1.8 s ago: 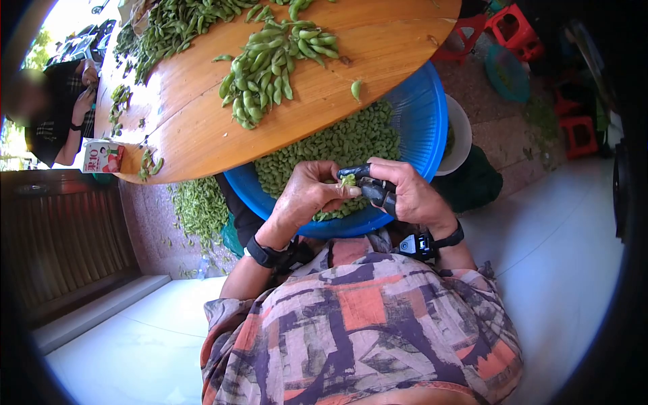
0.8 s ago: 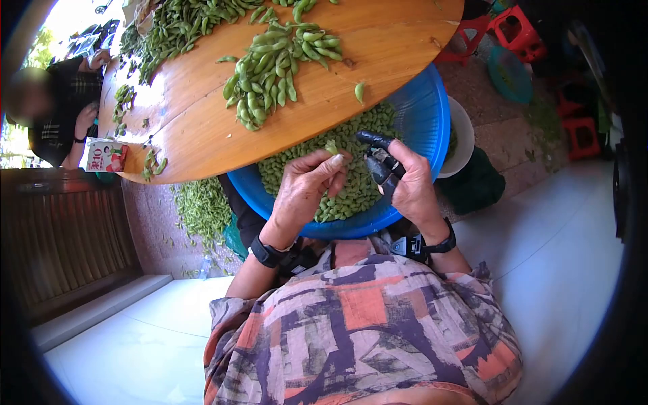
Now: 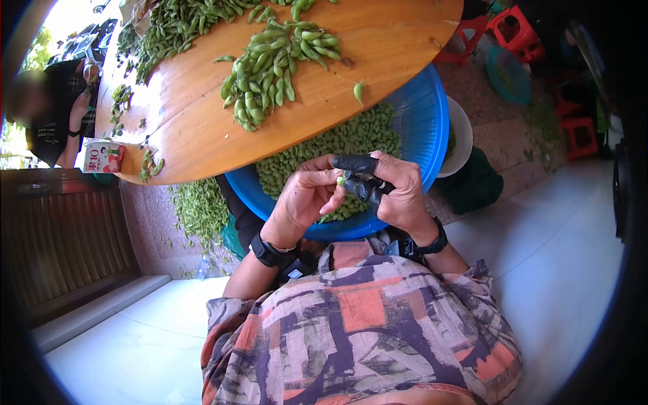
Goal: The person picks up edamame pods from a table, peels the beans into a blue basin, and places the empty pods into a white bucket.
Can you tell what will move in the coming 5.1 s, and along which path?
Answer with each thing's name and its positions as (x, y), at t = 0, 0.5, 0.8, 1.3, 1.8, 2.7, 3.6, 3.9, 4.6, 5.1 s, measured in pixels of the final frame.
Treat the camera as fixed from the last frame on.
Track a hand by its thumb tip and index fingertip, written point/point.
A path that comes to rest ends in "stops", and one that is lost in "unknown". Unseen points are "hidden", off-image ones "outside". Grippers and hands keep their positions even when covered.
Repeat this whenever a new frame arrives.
green edamame pod: (342, 180) (353, 156) hidden hidden hidden hidden hidden hidden hidden hidden
short green edamame pod: (358, 92) (358, 92) (358, 92) (367, 113) (364, 156) (347, 168) hidden hidden hidden hidden
left hand: (337, 168)/(340, 173) (346, 170)/(351, 170) (366, 154)/(366, 142) (366, 116)/(360, 115) (360, 158)/(358, 166) (340, 179)/(341, 176) (318, 133)/(322, 123) (353, 161)/(357, 156) (357, 164)/(352, 172) (344, 158)/(353, 166)
right hand: (356, 181)/(347, 161) (382, 168)/(367, 144) (485, 131)/(485, 111) (440, 144)/(423, 116) (382, 167)/(372, 167) (365, 168)/(359, 145) (397, 138)/(378, 118) (379, 170)/(372, 171) (371, 171)/(365, 162) (369, 179)/(364, 163)

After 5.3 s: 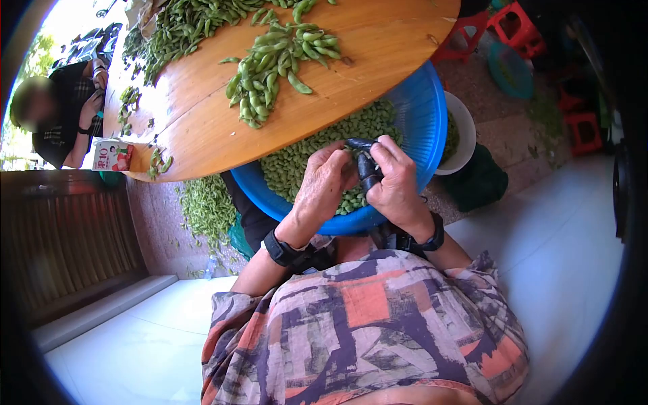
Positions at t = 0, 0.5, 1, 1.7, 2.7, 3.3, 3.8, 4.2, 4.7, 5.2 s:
curved green edamame pod: (299, 83) (299, 83) (327, 99) (366, 124) (365, 142) (358, 154) (353, 163) (352, 157) (355, 153) hidden
left hand: (346, 153)/(351, 162) (337, 154)/(348, 156) (291, 103)/(301, 91) (359, 140)/(353, 135) (352, 149)/(350, 137) (349, 171)/(343, 165) (343, 162)/(347, 170) (348, 159)/(350, 154) (354, 158)/(359, 147) (326, 138)/(332, 130)
right hand: (371, 169)/(365, 150) (376, 167)/(364, 151) (477, 132)/(475, 105) (389, 138)/(368, 143) (384, 145)/(367, 153) (384, 174)/(375, 164) (381, 176)/(372, 174) (380, 174)/(370, 165) (379, 173)/(366, 156) (474, 130)/(472, 108)

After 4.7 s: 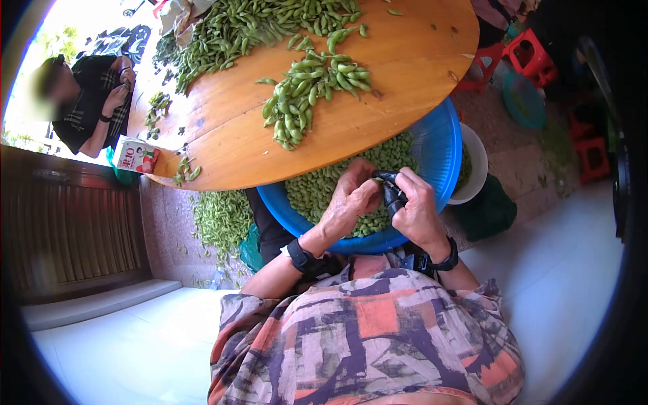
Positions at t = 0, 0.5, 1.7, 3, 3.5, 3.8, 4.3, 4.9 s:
long green edamame pod: hidden hidden (380, 160) (379, 181) (380, 195) (375, 190) (371, 184) (375, 182)
left hand: (377, 185)/(381, 175) (356, 165)/(362, 159) (372, 173)/(371, 169) (372, 184)/(370, 182) (373, 195)/(368, 193) (380, 199)/(372, 193) (370, 184)/(373, 194) (370, 182)/(378, 188)
right hand: (398, 200)/(387, 184) (485, 162)/(484, 142) (419, 171)/(386, 179) (408, 191)/(391, 188) (408, 194)/(387, 193) (395, 195)/(381, 194) (397, 203)/(388, 194) (393, 199)/(388, 183)

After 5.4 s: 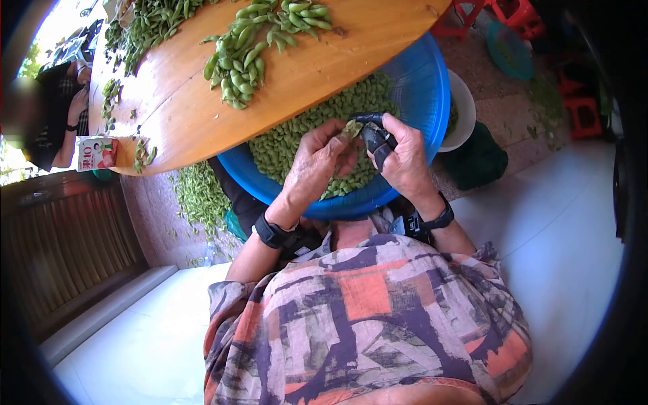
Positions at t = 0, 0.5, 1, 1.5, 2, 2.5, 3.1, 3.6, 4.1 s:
long green edamame pod: (350, 131) (355, 132) (359, 126) (380, 121) (468, 69) hidden hidden hidden hidden
green edamame pod: hidden hidden hidden hidden hidden hidden (353, 119) (356, 135) (348, 128)
left hand: (350, 138)/(358, 143) (344, 150)/(350, 138) (272, 209)/(273, 191) (270, 226)/(272, 214) (278, 236)/(272, 213) (244, 23)/(244, 17) (349, 127)/(344, 127) (350, 140)/(347, 136) (337, 122)/(352, 124)
right hand: (380, 149)/(364, 131) (376, 139)/(364, 129) (378, 129)/(367, 121) (404, 124)/(389, 114) (493, 86)/(480, 94) (481, 98)/(479, 79) (377, 136)/(358, 115) (378, 146)/(358, 139) (362, 135)/(354, 131)

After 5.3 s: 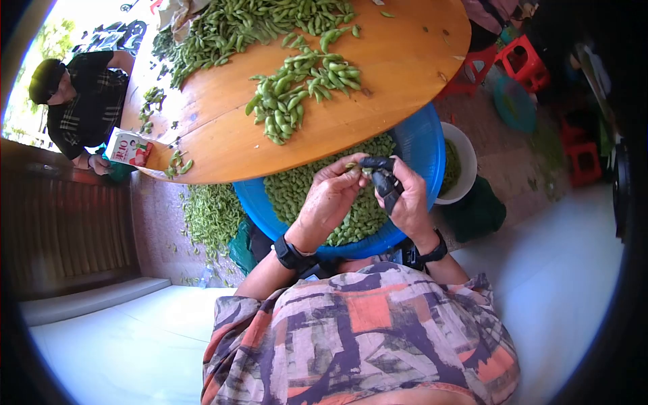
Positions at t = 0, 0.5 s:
left hand: (356, 170)/(365, 155) (363, 184)/(373, 171)
right hand: (379, 180)/(369, 166) (389, 182)/(385, 171)

